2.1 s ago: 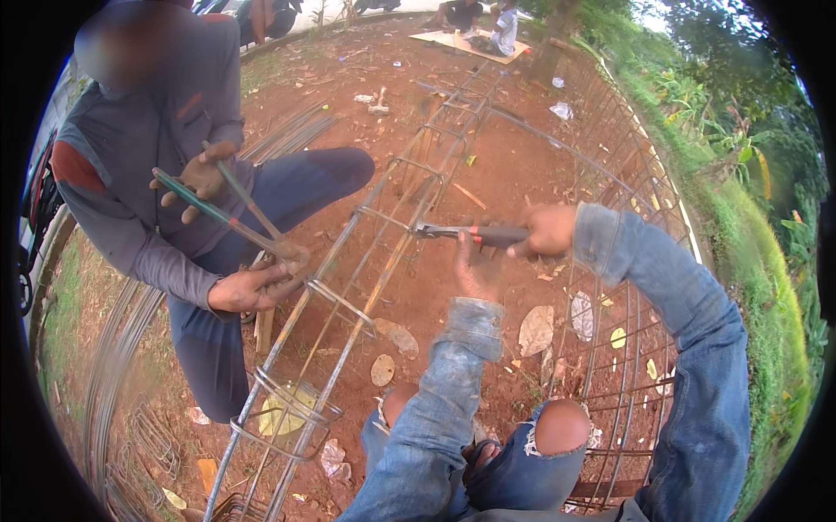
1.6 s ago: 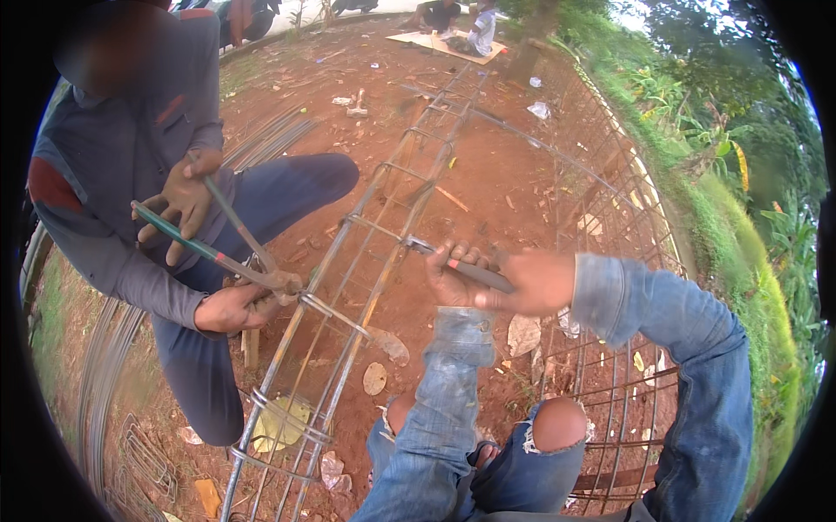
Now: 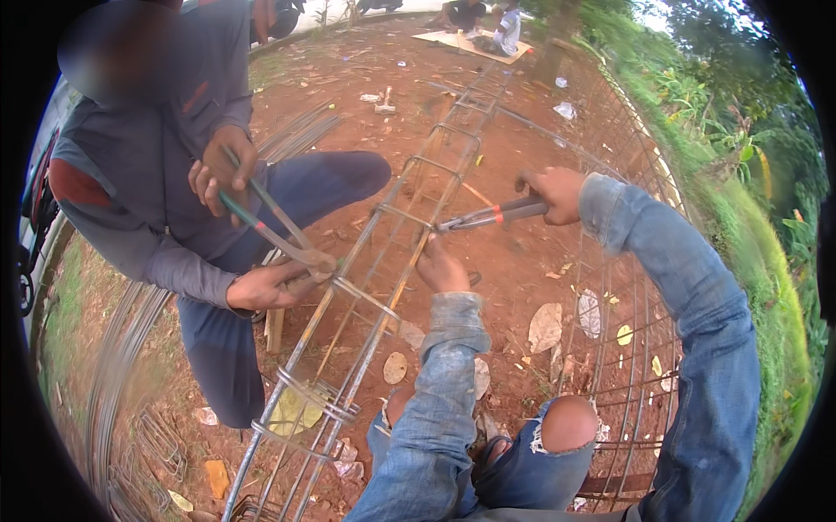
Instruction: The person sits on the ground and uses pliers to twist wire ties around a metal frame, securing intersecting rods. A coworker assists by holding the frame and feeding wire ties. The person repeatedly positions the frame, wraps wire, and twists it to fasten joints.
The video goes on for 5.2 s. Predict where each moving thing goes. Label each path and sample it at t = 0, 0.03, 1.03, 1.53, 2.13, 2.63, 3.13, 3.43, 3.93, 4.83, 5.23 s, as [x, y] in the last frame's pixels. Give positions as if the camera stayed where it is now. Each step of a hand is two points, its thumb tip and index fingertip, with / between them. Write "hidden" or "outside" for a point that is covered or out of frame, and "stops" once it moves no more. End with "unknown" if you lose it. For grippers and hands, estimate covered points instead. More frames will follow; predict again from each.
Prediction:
pliers with black and orange handles: [496, 214] [496, 215] [489, 203] [482, 194] [466, 198] [480, 205] [487, 216] [492, 218] [494, 218] [488, 219] [495, 229]
thin tie wire: [452, 261] [451, 261] [454, 258] [454, 256] [456, 258] [462, 266] [467, 252] [464, 226] [454, 212] [495, 216] [512, 234]
left hand: [430, 234]/[435, 231] [430, 233]/[435, 229] [434, 232]/[432, 225] [442, 231]/[428, 229] [436, 246]/[422, 241] [436, 250]/[459, 238] [438, 241]/[467, 229] [488, 216]/[498, 207] [476, 197]/[492, 206] [484, 190]/[496, 188] [512, 232]/[533, 230]
right hand: [550, 216]/[524, 200] [549, 215]/[527, 198] [546, 212]/[526, 185] [521, 185]/[505, 165] [495, 190]/[486, 178] [520, 212]/[521, 206] [520, 228]/[522, 231] [521, 233]/[525, 242] [551, 231]/[543, 194] [539, 212]/[523, 186] [538, 243]/[551, 255]

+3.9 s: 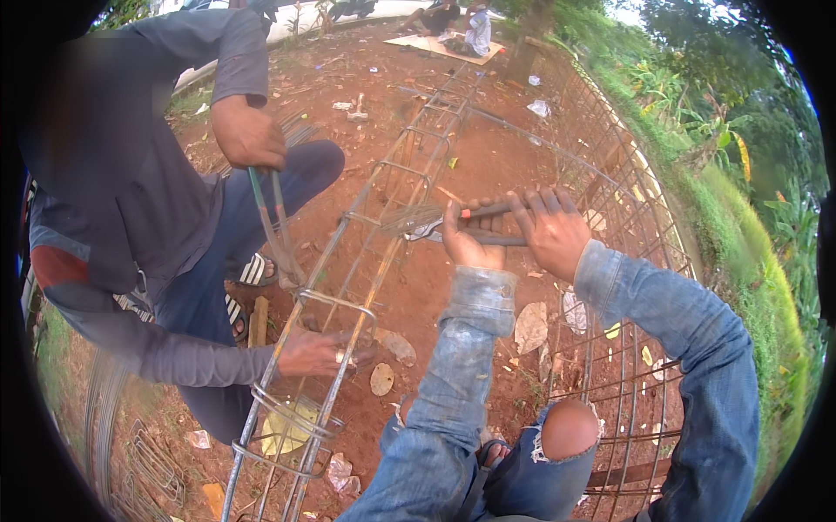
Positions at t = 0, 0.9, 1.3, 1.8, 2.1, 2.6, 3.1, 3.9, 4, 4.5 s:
pliers with black and orange handles: [466, 223] [459, 224] [469, 234] [526, 264] [538, 301] [526, 321] [510, 362] stops
thin tie wire: [425, 219] [466, 221] [487, 239] [506, 256] [515, 265] [431, 261] [481, 306] [500, 315] [495, 320] [436, 302]
left hand: [446, 203]/[464, 210] [454, 194]/[466, 192] [485, 236]/[509, 232] [559, 266]/[544, 269] [527, 269]/[527, 252] [445, 251]/[441, 254] [477, 280]/[481, 288] [496, 289]/[488, 297] [488, 292]/[479, 300] [419, 286]/[417, 287]
right hand: [527, 232]/[516, 194] [513, 213]/[494, 187] [514, 245]/[529, 257] [527, 318]/[528, 286] [539, 358]/[532, 334] [536, 373]/[527, 364] [517, 330]/[512, 315] [549, 293]/[548, 260] [509, 307]/[492, 271] [445, 307]/[434, 323]

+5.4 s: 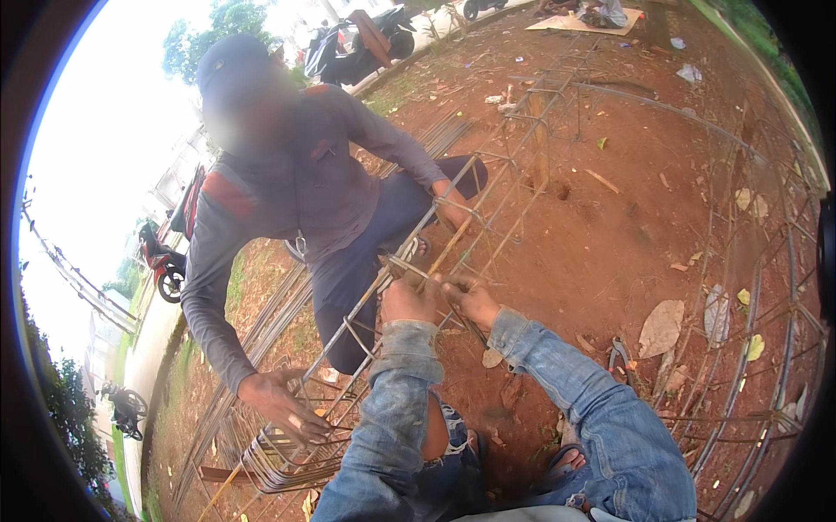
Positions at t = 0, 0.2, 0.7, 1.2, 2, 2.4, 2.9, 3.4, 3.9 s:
left hand: [438, 278]/[425, 284] [438, 280]/[422, 283] [427, 277]/[418, 266] [430, 277]/[424, 268] [429, 291]/[405, 259] [428, 284]/[387, 255] [416, 282]/[411, 270] [415, 276]/[413, 272] [432, 296]/[433, 278]

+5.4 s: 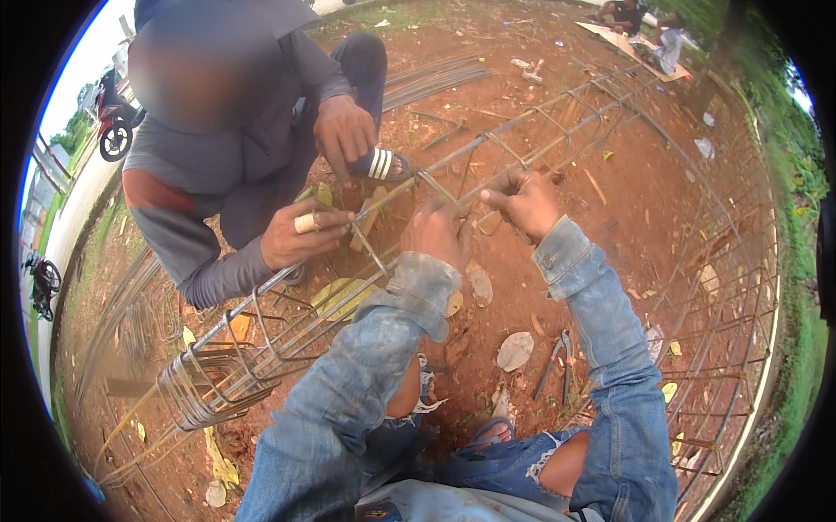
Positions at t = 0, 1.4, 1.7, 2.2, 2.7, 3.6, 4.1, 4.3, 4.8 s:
pliers with black and orange handles: hidden hidden hidden [585, 261] [542, 231] [541, 230] [542, 229] [541, 225] [535, 238]
thin tie wire: [470, 213] [578, 345] [578, 328] [497, 275] [542, 258] hidden hidden hidden hidden
left hand: [464, 225]/[460, 212] [591, 351]/[590, 347] [591, 329]/[589, 321] [529, 275]/[499, 261] [566, 241]/[545, 240] [548, 202]/[559, 207] [548, 202]/[555, 207] [548, 205]/[558, 200] [551, 280]/[553, 268]
right hand: [483, 198]/[491, 200] [547, 383]/[556, 384] [552, 378]/[560, 378] [614, 274]/[619, 264] [576, 222]/[588, 207] [581, 226]/[579, 207] [589, 243]/[579, 204] [591, 230]/[580, 194] [598, 256]/[584, 209]

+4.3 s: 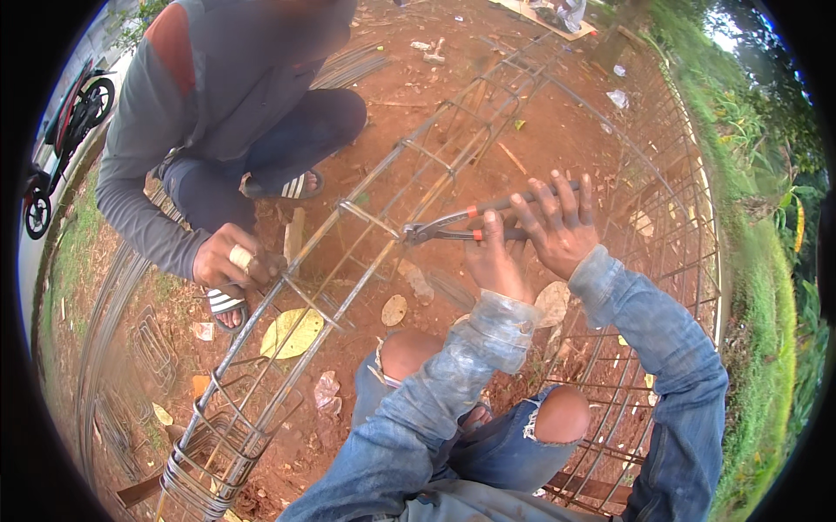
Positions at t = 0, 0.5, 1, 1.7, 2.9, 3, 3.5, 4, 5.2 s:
pliers with black and orange handles: [474, 224] [471, 240] [480, 224] [486, 213] [503, 245] [496, 242] [484, 215] [473, 230] [474, 274]
left hand: [484, 213]/[490, 203] [495, 276]/[493, 261] [389, 249]/[398, 246] [392, 243]/[419, 256] [462, 224]/[492, 217] [456, 221]/[483, 216] [458, 212]/[486, 194] [504, 259]/[522, 241] [466, 227]/[483, 249]
right hand: [528, 225]/[515, 196] [542, 253]/[522, 213] [541, 226]/[519, 191] [533, 204]/[509, 182] [549, 259]/[549, 235] [547, 250]/[536, 197] [564, 208]/[539, 194] [537, 235]/[552, 244] [526, 323]/[528, 274]

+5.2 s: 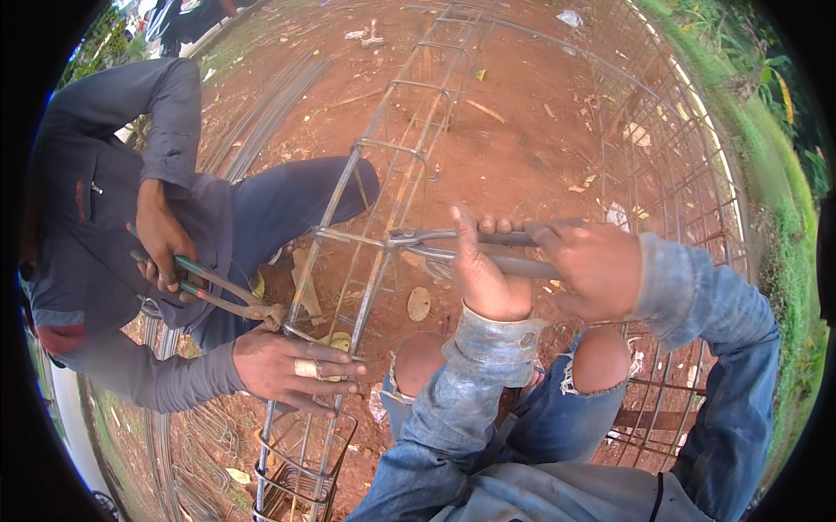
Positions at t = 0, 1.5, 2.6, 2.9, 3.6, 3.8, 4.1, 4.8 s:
pliers with black and orange handles: [481, 249] hidden [529, 325] [529, 325] [529, 325] [529, 325] [529, 325] hidden
left hand: [449, 211]/[476, 227] [545, 230]/[543, 240] [534, 215]/[538, 224] [545, 211]/[546, 220] [514, 198]/[509, 194] [487, 203]/[502, 192] [472, 205]/[491, 197] [540, 219]/[536, 224]
right hand: [546, 292]/[533, 238] [563, 262]/[544, 239] [526, 250]/[519, 234] [527, 234]/[526, 232] [534, 220]/[530, 221] [544, 215]/[539, 216] [544, 216]/[548, 220] [532, 271]/[528, 258]

